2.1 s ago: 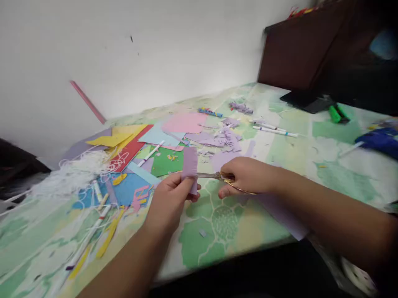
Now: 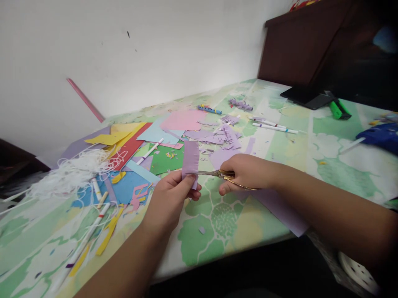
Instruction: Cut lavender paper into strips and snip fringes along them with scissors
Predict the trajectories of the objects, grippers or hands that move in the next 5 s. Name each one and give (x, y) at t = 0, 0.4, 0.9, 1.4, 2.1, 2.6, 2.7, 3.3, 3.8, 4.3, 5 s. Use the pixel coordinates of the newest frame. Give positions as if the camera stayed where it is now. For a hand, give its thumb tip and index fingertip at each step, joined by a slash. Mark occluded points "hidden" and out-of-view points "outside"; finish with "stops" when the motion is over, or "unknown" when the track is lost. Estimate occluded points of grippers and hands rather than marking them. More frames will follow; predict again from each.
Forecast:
left hand: (195, 175)/(199, 181) (195, 175)/(199, 183) (195, 175)/(199, 182) (197, 176)/(200, 181) (199, 176)/(200, 180) (198, 177)/(200, 179) (197, 177)/(201, 179) (196, 175)/(199, 180) (194, 174)/(197, 176) (202, 180)/(204, 180) (198, 177)/(202, 182)

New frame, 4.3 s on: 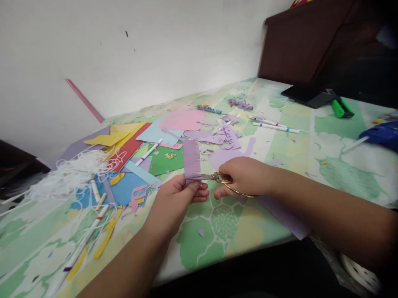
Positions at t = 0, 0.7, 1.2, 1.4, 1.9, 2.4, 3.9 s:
left hand: (202, 181)/(204, 182) (197, 179)/(201, 183) stops

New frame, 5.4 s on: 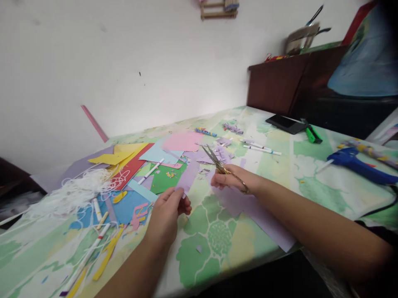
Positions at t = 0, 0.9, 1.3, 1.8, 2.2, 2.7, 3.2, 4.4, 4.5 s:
gold-handled scissors: (220, 167) (288, 140) (390, 142) outside outside outside outside (330, 193) (294, 187)
fringed lavender paper strip: (188, 176) (248, 146) (303, 145) (301, 175) (318, 169) (346, 167) (336, 177) (268, 199) (256, 194)
left hand: (184, 189)/(186, 198) (206, 201)/(203, 208) (206, 205)/(207, 207) (356, 163)/(349, 169) (354, 161)/(348, 170) (382, 167)/(382, 180) (382, 170)/(385, 185) (275, 190)/(277, 200) (264, 193)/(267, 201)
right hand: (214, 177)/(216, 183) (264, 147)/(274, 147) (332, 152)/(347, 152) (356, 181)/(361, 172) (368, 187)/(397, 182) (356, 183)/(388, 184) (383, 194)/outside (298, 198)/(303, 186) (275, 196)/(279, 189)

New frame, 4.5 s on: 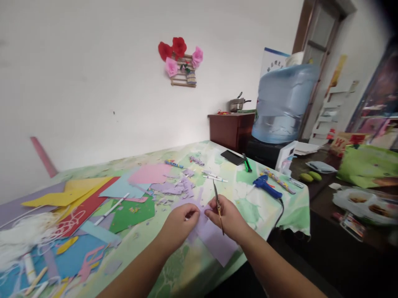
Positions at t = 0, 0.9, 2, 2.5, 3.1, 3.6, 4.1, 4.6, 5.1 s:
gold-handled scissors: (219, 207) (196, 201) (232, 290) outside outside (237, 258) (234, 283) (259, 222) outside
fringed lavender paper strip: (201, 217) (190, 196) stops
notched lavender paper sheet: (213, 236) (213, 236) (193, 270) (197, 269) (194, 267) (186, 256) (196, 258) (205, 237) (214, 249)
left hand: (199, 214)/(202, 220) (191, 237)/(186, 219) outside (193, 289)/outside (194, 291)/outside outside (160, 261)/(151, 238) (184, 253)/(178, 236) (199, 289)/(193, 264)
right hand: (208, 215)/(212, 210) (200, 215)/(201, 207) (238, 297)/outside outside outside (236, 266)/(230, 277) (231, 290)/outside (251, 227)/(248, 236) outside

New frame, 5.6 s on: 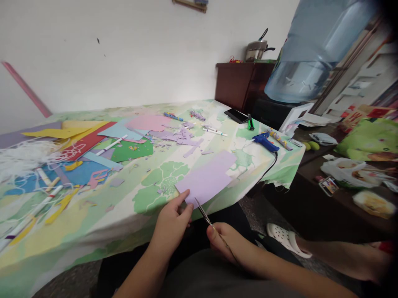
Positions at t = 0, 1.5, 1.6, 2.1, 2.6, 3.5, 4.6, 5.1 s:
gold-handled scissors: (210, 223) (249, 196) (250, 193) (244, 192) (230, 212) (201, 194) (202, 193) (202, 187)
notched lavender paper sheet: (206, 178) (203, 176) (203, 176) (203, 176) (192, 180) (184, 171) (192, 163) (192, 162)
left hand: (193, 204)/(189, 190) (168, 179)/(156, 161) (167, 179)/(154, 163) (213, 186)/(218, 191) (185, 184)/(180, 190) (175, 166)/(176, 165) (184, 167)/(185, 165) (184, 166)/(184, 164)
right hand: (208, 230)/(217, 248) (250, 200)/(243, 214) (251, 196)/(244, 210) (248, 197)/(241, 211) (241, 211)/(238, 241) (206, 191)/(200, 223) (201, 192)/(203, 217) (200, 185)/(201, 206)

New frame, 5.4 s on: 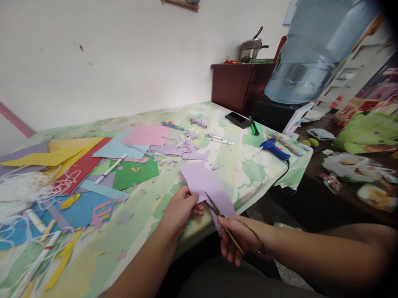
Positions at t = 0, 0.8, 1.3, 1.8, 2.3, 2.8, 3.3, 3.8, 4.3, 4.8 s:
gold-handled scissors: (220, 215) (213, 208) (215, 210) (214, 214) (215, 216) (218, 231) (217, 230) (218, 222) (220, 222) (217, 228)
notched lavender paper sheet: (207, 187) (205, 188) (208, 188) (205, 188) (207, 192) (208, 200) (207, 193) (205, 185) (204, 188) (198, 189)
left hand: (201, 195)/(200, 193) (201, 197)/(200, 195) (198, 191)/(198, 194) (194, 187)/(194, 187) (195, 188)/(194, 187) (191, 187)/(190, 182) (194, 188)/(192, 182) (195, 187)/(192, 179) (197, 194)/(198, 187) (186, 188)/(187, 184)
right hand: (217, 214)/(224, 241) (211, 205)/(216, 231) (213, 211)/(221, 238) (212, 218)/(221, 245) (210, 220)/(219, 243) (209, 236)/(218, 252) (210, 239)/(217, 251) (215, 233)/(223, 243) (220, 231)/(227, 242) (212, 239)/(224, 245)

